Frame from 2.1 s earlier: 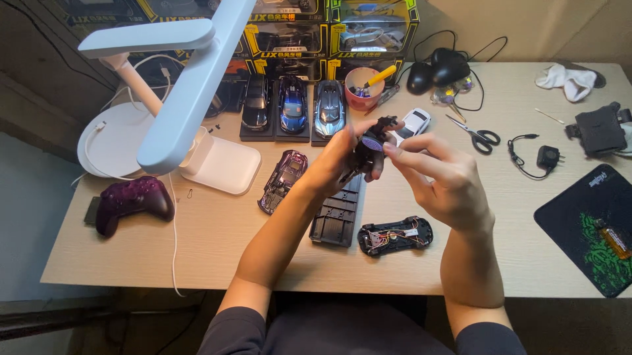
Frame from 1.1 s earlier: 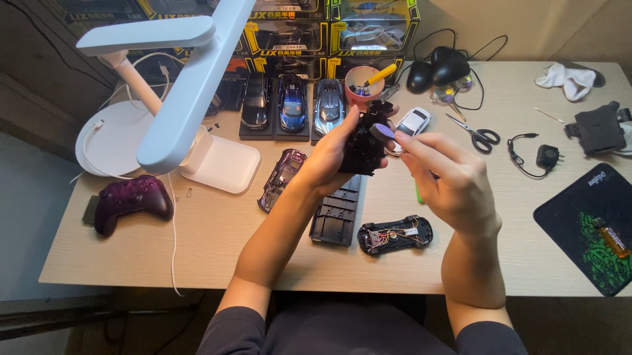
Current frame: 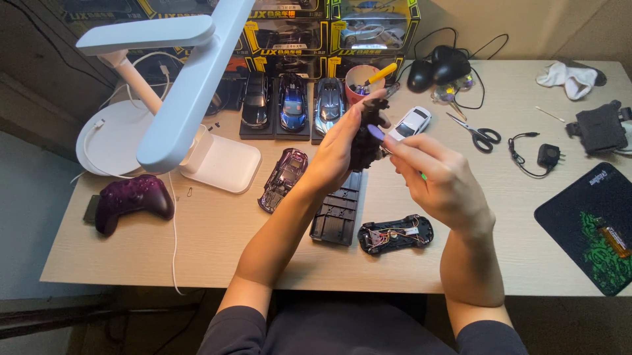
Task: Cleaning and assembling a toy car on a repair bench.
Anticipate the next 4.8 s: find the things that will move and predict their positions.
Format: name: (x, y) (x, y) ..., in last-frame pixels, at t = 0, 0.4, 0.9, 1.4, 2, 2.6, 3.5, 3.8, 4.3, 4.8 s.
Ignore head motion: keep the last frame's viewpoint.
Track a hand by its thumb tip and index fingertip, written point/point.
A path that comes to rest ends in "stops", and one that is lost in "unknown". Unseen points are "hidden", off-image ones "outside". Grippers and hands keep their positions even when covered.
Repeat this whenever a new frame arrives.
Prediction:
black plastic toy car interior: (364, 140) (370, 153) (361, 154) (348, 135) (395, 181) (392, 186) (385, 191) stops
purple toy car body shell: (282, 179) (282, 179) (282, 179) (282, 179) (282, 179) (282, 179) (302, 175) (303, 173) (303, 125) (310, 120)
purple toothbrush: (390, 143) (406, 129) (405, 134) (440, 128) (483, 127) (471, 131) (474, 134) (475, 135) (442, 140) (422, 143)
left hand: (357, 107)/(383, 95) (370, 116)/(393, 116) (365, 116)/(391, 123) (346, 108)/(369, 101) (393, 184)/(406, 184) (391, 194)/(394, 197) (305, 194)/(286, 169) (309, 179)/(285, 165) (307, 111)/(292, 101) (300, 85)/(318, 99)
right hand: (399, 150)/(383, 143) (407, 136)/(397, 129) (407, 140)/(395, 134) (445, 137)/(436, 126) (485, 133)/(481, 124) (474, 135)/(467, 126) (478, 136)/(472, 127) (478, 138)/(472, 128) (447, 147)/(440, 134) (426, 151)/(417, 136)

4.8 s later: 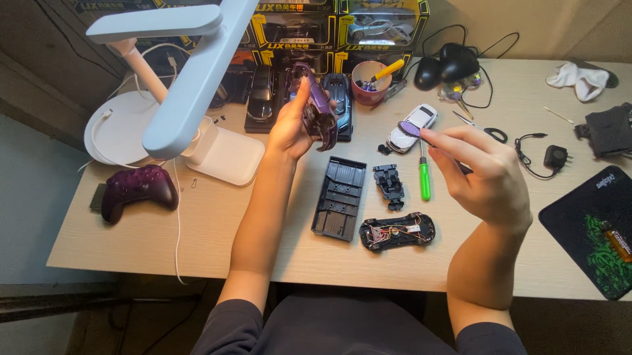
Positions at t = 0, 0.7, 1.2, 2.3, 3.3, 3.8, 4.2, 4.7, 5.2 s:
purple toy car body shell: (316, 108) (318, 101) (346, 118) (352, 131) (336, 115) (304, 110) (290, 114) (299, 112) (301, 110)
purple toothbrush: (428, 139) (427, 137) (400, 133) (391, 131) (371, 151) (372, 149) (353, 164) (352, 166) (365, 153)
left hand: (307, 78)/(324, 94) (298, 75)/(330, 74) (341, 101)/(352, 83) (360, 114)/(367, 92) (329, 95)/(340, 77) (292, 97)/(329, 77) (302, 124)/(307, 79) (294, 126)/(300, 79) (286, 114)/(297, 70)
right hand: (432, 147)/(423, 131) (431, 144)/(424, 129) (406, 145)/(394, 130) (398, 142)/(383, 133) (384, 160)/(368, 153) (383, 160)/(362, 147) (362, 173)/(345, 164) (364, 174)/(345, 168) (379, 164)/(359, 152)

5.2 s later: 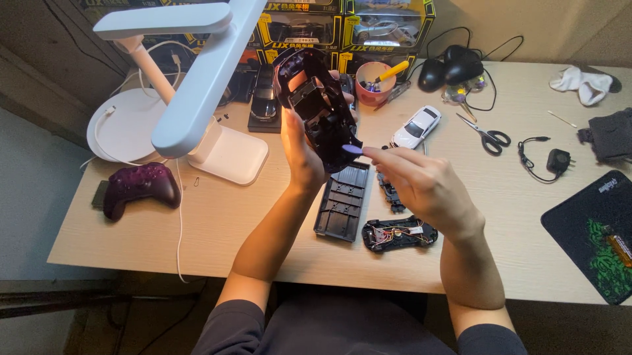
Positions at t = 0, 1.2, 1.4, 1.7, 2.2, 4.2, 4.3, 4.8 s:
purple toy car body shell: (318, 110) (349, 120) (350, 121) (350, 120) (354, 122) (346, 117) (346, 118) (352, 124)
purple toothbrush: (369, 154) (374, 166) (375, 173) (374, 165) (372, 176) (423, 268) (479, 290) (457, 151)
left hand: (291, 113)/(302, 69) (330, 84)/(372, 86) (332, 87)/(369, 87) (333, 83)/(374, 91) (336, 89)/(369, 85) (322, 83)/(360, 75) (322, 86)/(363, 78) (330, 92)/(371, 87)
right hand: (383, 165)/(364, 152) (382, 170)/(377, 176) (381, 174)/(382, 180) (383, 168)/(380, 174) (377, 177)/(376, 180) (477, 347)/(506, 336) (475, 325)/(459, 290) (463, 154)/(446, 153)

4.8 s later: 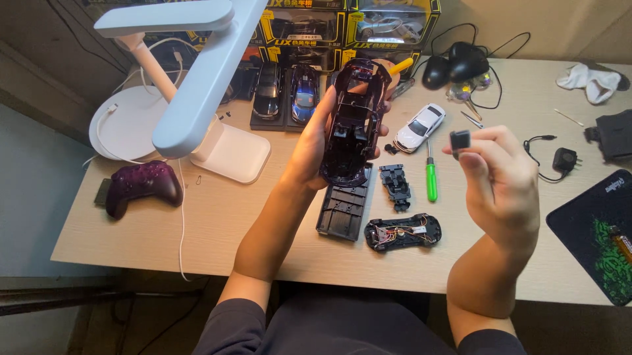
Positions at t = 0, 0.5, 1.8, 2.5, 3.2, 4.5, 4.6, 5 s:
purple toy car body shell: (354, 122) (366, 129) (368, 133) (374, 150) (375, 152) (386, 121) stops
purple toothbrush: (462, 150) (453, 119) (417, 129) (423, 126) (422, 135) (428, 175) stops
left hand: (333, 90)/(374, 85) (353, 97)/(392, 99) (366, 110)/(379, 83) (372, 121)/(394, 103) (379, 121)/(401, 106) (394, 138)/(392, 90) stops
right hand: (468, 153)/(451, 152) (447, 122)/(448, 95) (428, 134)/(419, 108) (427, 130)/(415, 122) (425, 138)/(412, 131) (423, 149)/(412, 130) (419, 151)/(409, 134) (419, 147)/(410, 129)

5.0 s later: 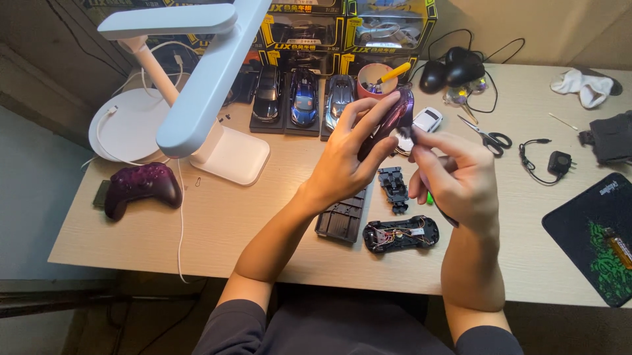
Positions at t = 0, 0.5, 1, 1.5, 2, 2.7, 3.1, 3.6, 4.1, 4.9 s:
purple toy car body shell: (388, 123) (378, 119) (366, 123) (356, 125) (333, 121) (344, 125) (357, 129) (368, 133) (366, 129) (351, 126)
purple toothbrush: (428, 175) (401, 156) (416, 142) (387, 150) (355, 167) (357, 169) (364, 167) (369, 164) (369, 162) (407, 156)
left hand: (394, 140)/(393, 93) (387, 134)/(385, 88) (350, 112)/(361, 76) (326, 122)/(349, 77) (296, 104)/(355, 86) (308, 109)/(371, 102) (327, 116)/(352, 82) (336, 137)/(360, 89) (333, 134)/(354, 84) (327, 130)/(338, 79)
right hand: (419, 148)/(411, 131) (403, 148)/(385, 142) (417, 142)/(407, 124) (384, 169)/(388, 139) (355, 191)/(352, 165) (356, 192)/(354, 167) (361, 190)/(361, 163) (365, 186)/(368, 157) (366, 186)/(366, 156) (399, 164)/(403, 140)

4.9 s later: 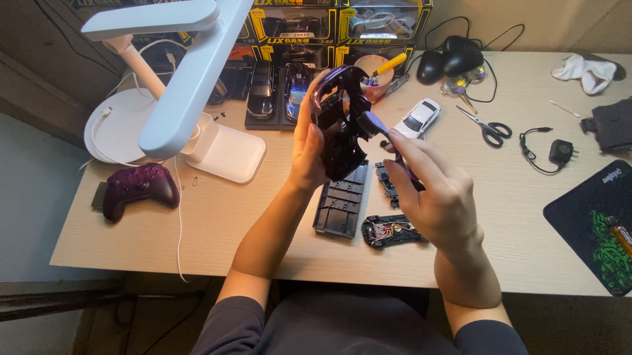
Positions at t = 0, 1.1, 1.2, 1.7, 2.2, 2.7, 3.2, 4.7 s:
purple toy car body shell: (342, 122) (357, 134) (361, 135) (363, 152) (361, 150) (359, 149) (359, 149) (354, 141)
purple toothbrush: (399, 152) (407, 148) (420, 143) (410, 141) (396, 147) (403, 141) (400, 148) (397, 163)
left hand: (317, 128)/(327, 75) (331, 126)/(356, 81) (338, 118)/(365, 88) (364, 118)/(393, 115) (362, 116)/(387, 127) (363, 117)/(389, 121) (360, 115)/(388, 116) (358, 120)/(374, 96)
right hand: (391, 160)/(394, 136) (406, 150)/(403, 139) (418, 144)/(416, 131) (420, 149)/(400, 130) (419, 156)/(401, 146) (425, 152)/(405, 143) (425, 152)/(403, 147) (419, 171)/(400, 160)

